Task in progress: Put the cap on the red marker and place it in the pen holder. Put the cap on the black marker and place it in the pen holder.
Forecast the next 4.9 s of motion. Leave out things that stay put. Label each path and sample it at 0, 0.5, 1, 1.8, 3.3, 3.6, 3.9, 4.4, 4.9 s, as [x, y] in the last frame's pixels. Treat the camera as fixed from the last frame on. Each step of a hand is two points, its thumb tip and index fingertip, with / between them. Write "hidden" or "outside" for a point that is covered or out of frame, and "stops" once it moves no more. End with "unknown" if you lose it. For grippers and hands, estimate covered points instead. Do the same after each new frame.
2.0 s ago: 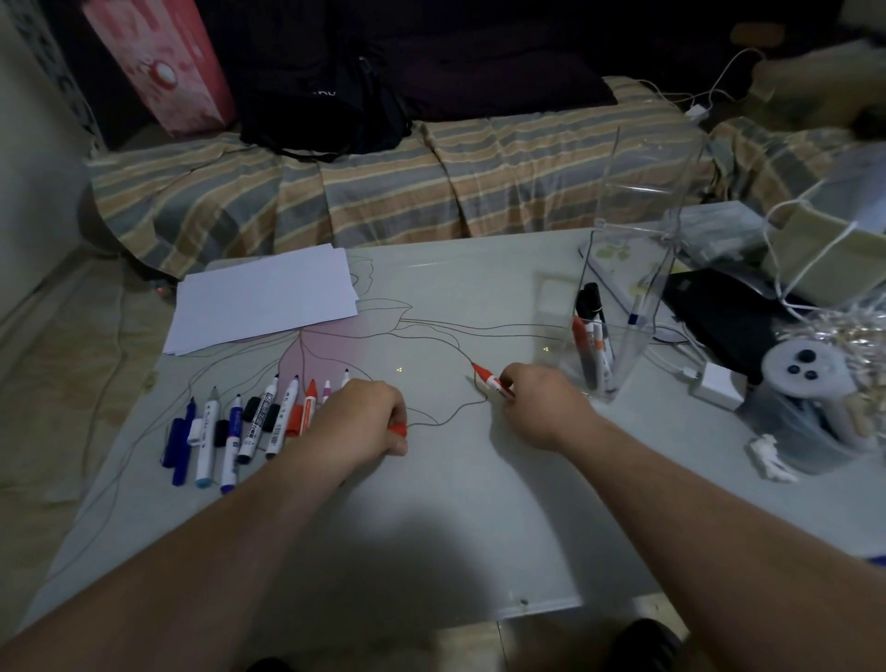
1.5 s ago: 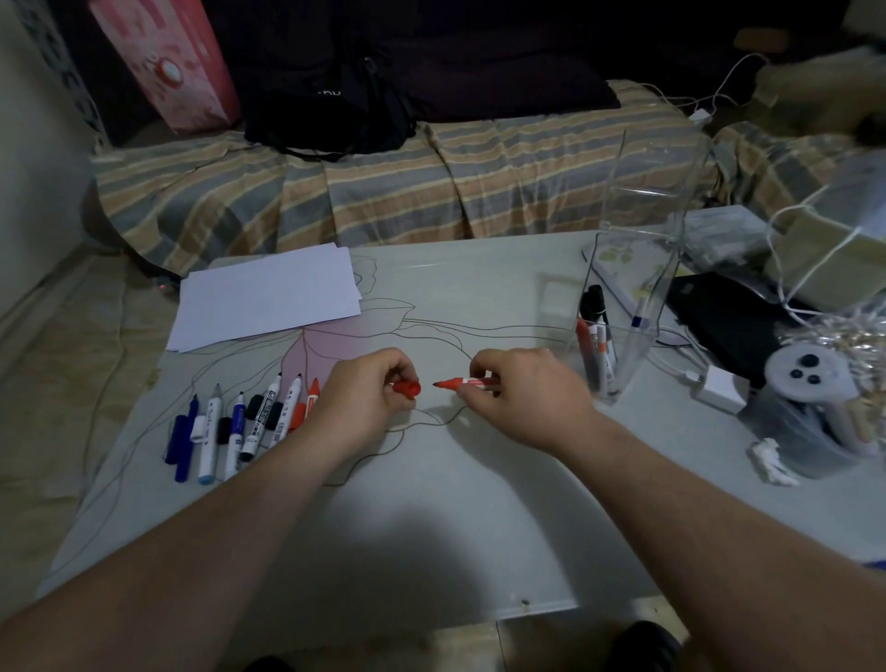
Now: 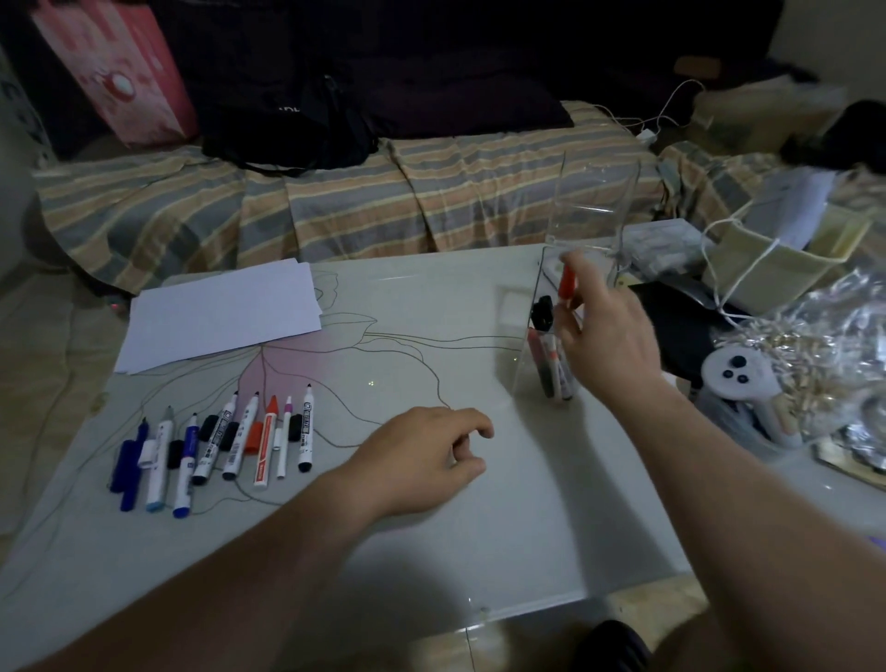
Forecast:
red marker: [568, 302] [550, 359] [542, 357] [542, 357] [542, 357] [542, 357] [542, 357] [542, 357] hidden
red marker cap: [568, 281] [544, 332] [535, 325] [535, 325] [535, 325] [535, 325] [535, 325] [535, 325] hidden
white marker with black tip: [306, 430] [306, 430] [306, 430] hidden [412, 400] [414, 392] [417, 399] [597, 259] [556, 344]
black marker cap: [295, 428] [295, 428] [295, 428] [330, 438] [376, 401] [390, 391] [397, 397] [606, 222] [552, 304]
left hand: [482, 457]/[491, 429] [466, 447]/[478, 434] [282, 399]/[303, 387] [333, 448]/[349, 430] [396, 408]/[399, 399] [397, 394]/[397, 399] [407, 399]/[398, 409] [474, 387]/[476, 375] [481, 425]/[484, 423]
right hand: [560, 310]/[564, 264] [558, 322]/[544, 304] [328, 476]/[304, 454] [443, 418]/[429, 394] [404, 401]/[410, 397] [402, 394]/[414, 391] [408, 402]/[416, 395] [586, 255]/[615, 209] [566, 332]/[542, 334]

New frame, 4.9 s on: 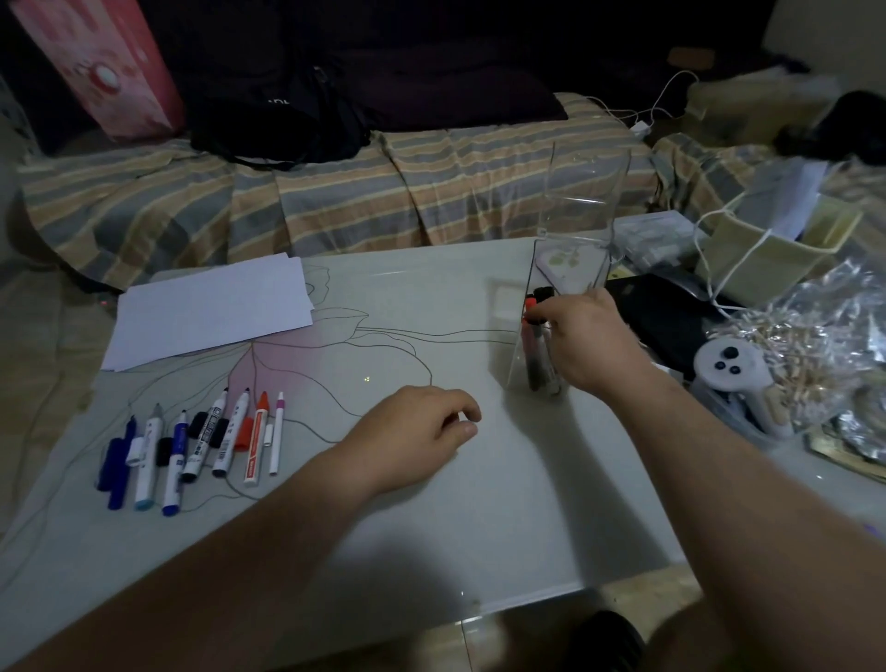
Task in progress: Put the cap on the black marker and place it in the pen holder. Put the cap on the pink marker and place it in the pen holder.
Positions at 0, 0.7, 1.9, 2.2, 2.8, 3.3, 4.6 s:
thin pink and white marker: [277, 435] [277, 435] [404, 432] [414, 426] [406, 411] [390, 405] [573, 270]
small white marker cap: hidden hidden hidden [358, 419] [357, 412] [356, 405] [581, 233]
left hand: [473, 420]/[476, 417] [250, 405]/[283, 410] [309, 439]/[304, 427] [361, 429]/[364, 420] [358, 415]/[373, 409] [349, 404]/[367, 405] [467, 428]/[462, 426]
right hand: [558, 324]/[534, 327] [325, 445]/[307, 420] [440, 459]/[428, 435] [441, 439]/[436, 422] [417, 408]/[422, 414] [394, 396]/[411, 402] [572, 264]/[570, 253]

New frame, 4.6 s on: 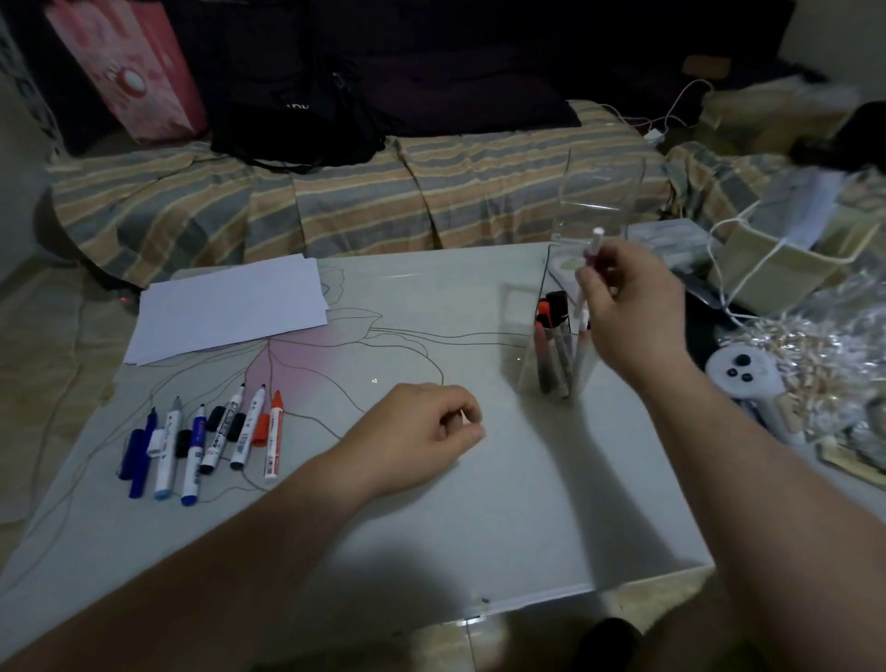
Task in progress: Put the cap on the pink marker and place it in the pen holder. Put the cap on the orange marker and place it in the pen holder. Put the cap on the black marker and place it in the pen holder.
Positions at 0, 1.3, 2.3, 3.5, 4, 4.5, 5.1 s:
thin pink and white marker: [588, 274] [555, 363] stops
small white marker cap: [597, 238] [550, 339] stops
orange marker: [274, 436] [274, 436] [422, 429] [398, 415] [438, 341] [570, 325] hidden
orange marker cap: [260, 430] [253, 428] [327, 432] [376, 417] [409, 331] [565, 295] hidden
left hand: [480, 427]/[474, 425] [236, 421]/[274, 407] [319, 429]/[356, 418] [384, 411]/[374, 424] [427, 336]/[427, 367] [474, 448]/[471, 449] [388, 419]/[406, 424]
right hand: [587, 268]/[585, 258] [285, 485]/[273, 463] [457, 459]/[438, 431] [392, 424]/[407, 419] [437, 342]/[418, 322] [566, 312]/[560, 273] [496, 346]/[475, 325]

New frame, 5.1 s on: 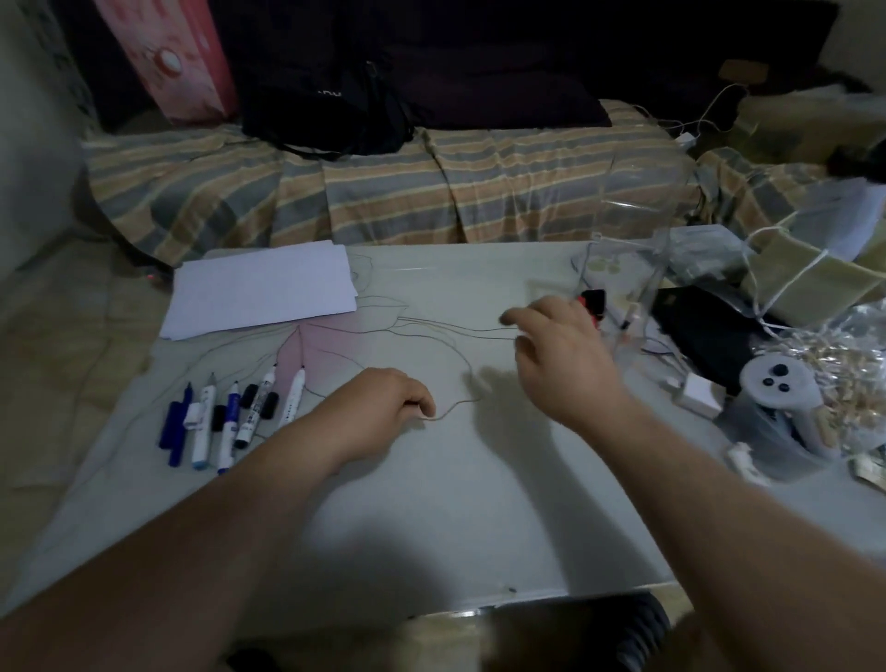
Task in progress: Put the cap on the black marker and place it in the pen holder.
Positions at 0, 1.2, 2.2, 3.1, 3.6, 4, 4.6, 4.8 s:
white marker with black tip: [292, 399] hidden [430, 397] [434, 394] [539, 315] [636, 285] [601, 335] hidden
black marker cap: [269, 406] [390, 441] [375, 404] [414, 393] [511, 288] [653, 244] [600, 300] [600, 300]
left hand: [417, 407]/[433, 413] [402, 457]/[396, 420] [372, 410]/[385, 397] [418, 395]/[406, 405] [492, 366]/[492, 351] [514, 431]/[506, 441] [507, 426]/[497, 440] [493, 430]/[483, 439]
right hand: [529, 341]/[508, 319] [398, 450]/[385, 435] [433, 395]/[450, 400] [422, 400]/[435, 396] [521, 313]/[522, 305] [640, 270]/[656, 234] [596, 325]/[591, 323] [576, 329]/[571, 306]

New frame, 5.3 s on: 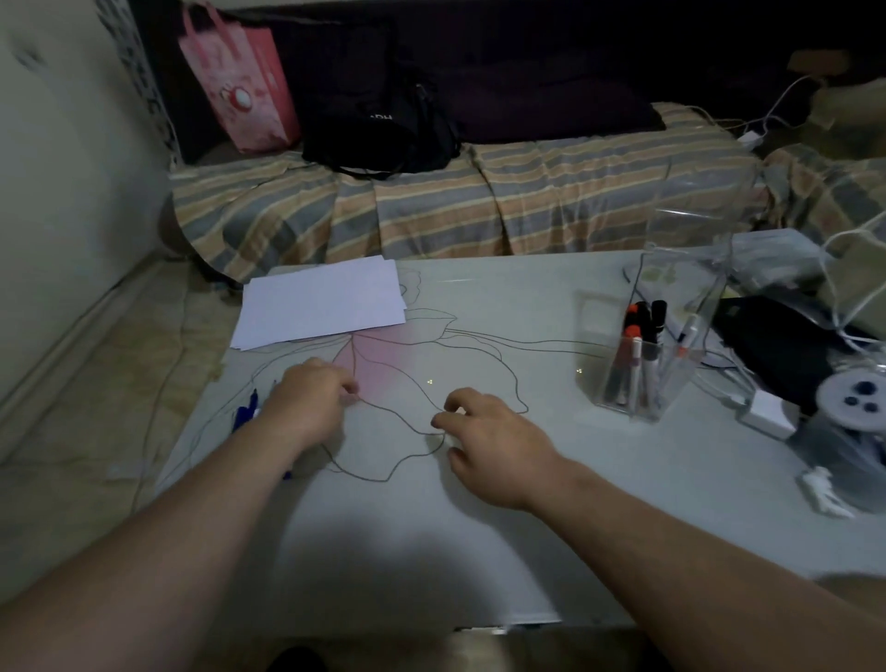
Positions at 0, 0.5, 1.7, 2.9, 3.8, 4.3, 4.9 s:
white marker with black label: [326, 433] [336, 453] [436, 454] [492, 381] [471, 398] [474, 395] [651, 282]
black marker cap: hidden hidden [419, 427] [415, 404] [431, 397] [438, 394] [649, 242]
left hand: [328, 403]/[355, 391] [370, 407]/[382, 398] [435, 448]/[435, 433] [421, 416]/[427, 401] [439, 411]/[441, 393] [446, 400]/[458, 392] [558, 385]/[556, 362]
right hand: [456, 443]/[434, 419] [437, 452]/[420, 435] [441, 461]/[437, 421] [499, 387]/[493, 384] [463, 398]/[467, 394] [467, 398]/[473, 398] [644, 270]/[646, 251]

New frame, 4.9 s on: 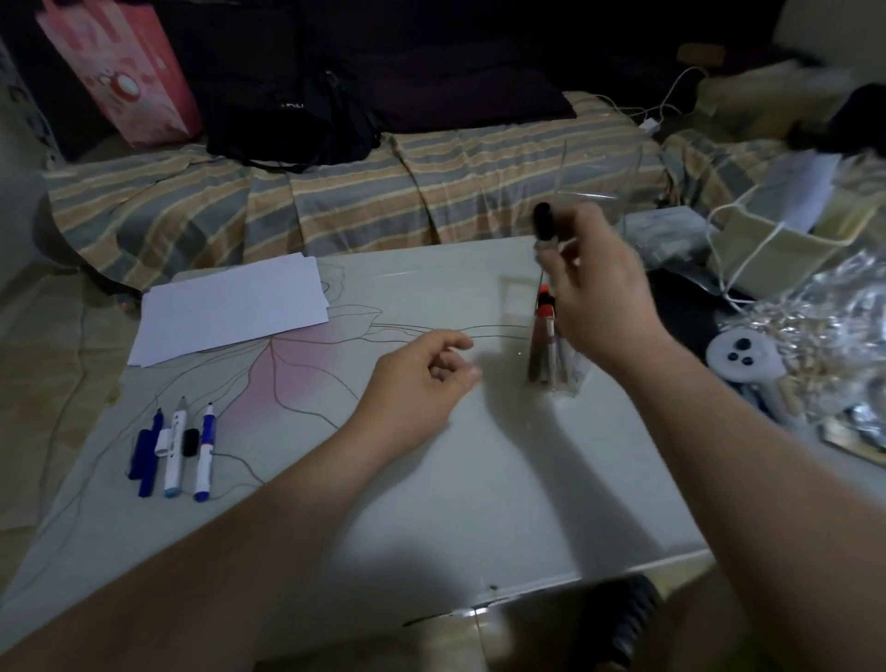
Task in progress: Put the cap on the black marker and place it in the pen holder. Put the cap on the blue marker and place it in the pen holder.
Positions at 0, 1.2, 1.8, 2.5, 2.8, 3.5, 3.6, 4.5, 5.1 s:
white marker with black label: [550, 260] [561, 354] [561, 354] [561, 354] [561, 354] [561, 354] [561, 354] hidden hidden
black marker cap: [544, 222] [560, 327] [560, 327] [560, 327] [560, 327] [560, 327] [560, 327] hidden hidden
blue and white marker: [205, 453] [205, 453] [205, 453] [344, 420] [382, 401] [379, 416] [377, 410] [542, 264] [574, 331]
black marker cap: [191, 442] [191, 442] [261, 447] [339, 453] [334, 447] [353, 418] [350, 412] [515, 241] [571, 291]
left hand: [475, 370]/[472, 347] [319, 390]/[323, 390] [205, 457]/[246, 423] [324, 453]/[354, 437] [333, 462]/[348, 437] [361, 427]/[366, 413] [363, 418]/[367, 406] [485, 337]/[478, 336] [505, 394]/[511, 387]
right hand: [543, 250]/[544, 231] [379, 426]/[356, 401] [336, 437]/[315, 419] [385, 444]/[371, 426] [417, 422]/[410, 403] [373, 410]/[382, 410] [370, 409]/[376, 401] [524, 275]/[522, 254] [598, 316]/[574, 298]

